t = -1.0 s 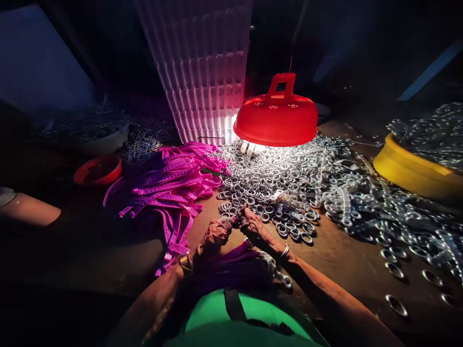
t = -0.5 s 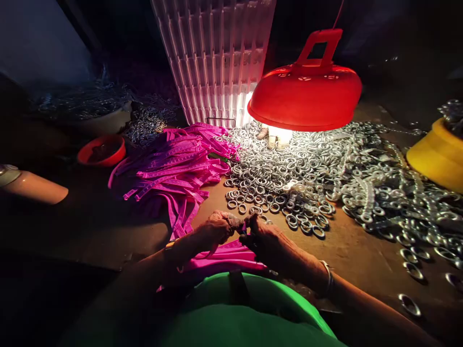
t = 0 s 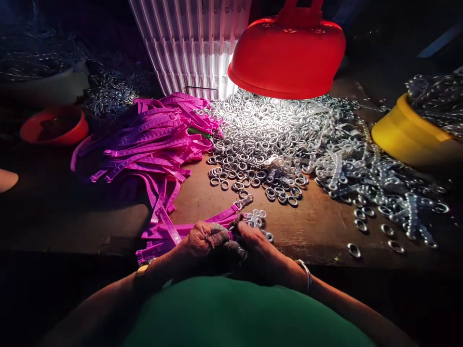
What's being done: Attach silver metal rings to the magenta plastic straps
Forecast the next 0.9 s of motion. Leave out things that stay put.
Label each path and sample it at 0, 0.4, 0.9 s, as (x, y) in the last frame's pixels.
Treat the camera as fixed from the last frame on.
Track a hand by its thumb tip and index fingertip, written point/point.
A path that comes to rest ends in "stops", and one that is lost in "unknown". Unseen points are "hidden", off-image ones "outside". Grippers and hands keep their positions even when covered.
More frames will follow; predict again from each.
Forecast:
magenta plastic strap: (171, 229) (169, 234) (196, 215)
silver metal ring: (233, 230) (226, 227) (242, 218)
left hand: (232, 234)/(228, 248) (234, 242)/(230, 251) (147, 201)/(158, 185)
right hand: (230, 244)/(234, 243) (227, 252)/(230, 252) (242, 228)/(240, 223)

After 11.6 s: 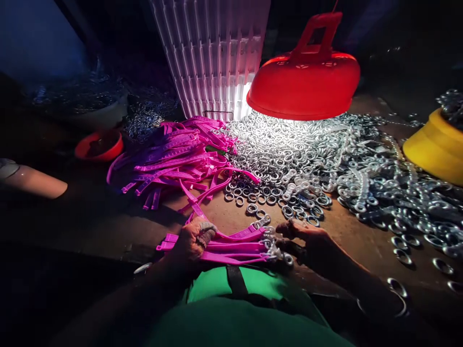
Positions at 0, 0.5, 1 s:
left hand: (214, 232)/(217, 232) (220, 245)/(220, 248) (240, 178)/(245, 180)
right hand: (281, 238)/(280, 234) (317, 194)/(310, 186) (304, 191)/(299, 181)

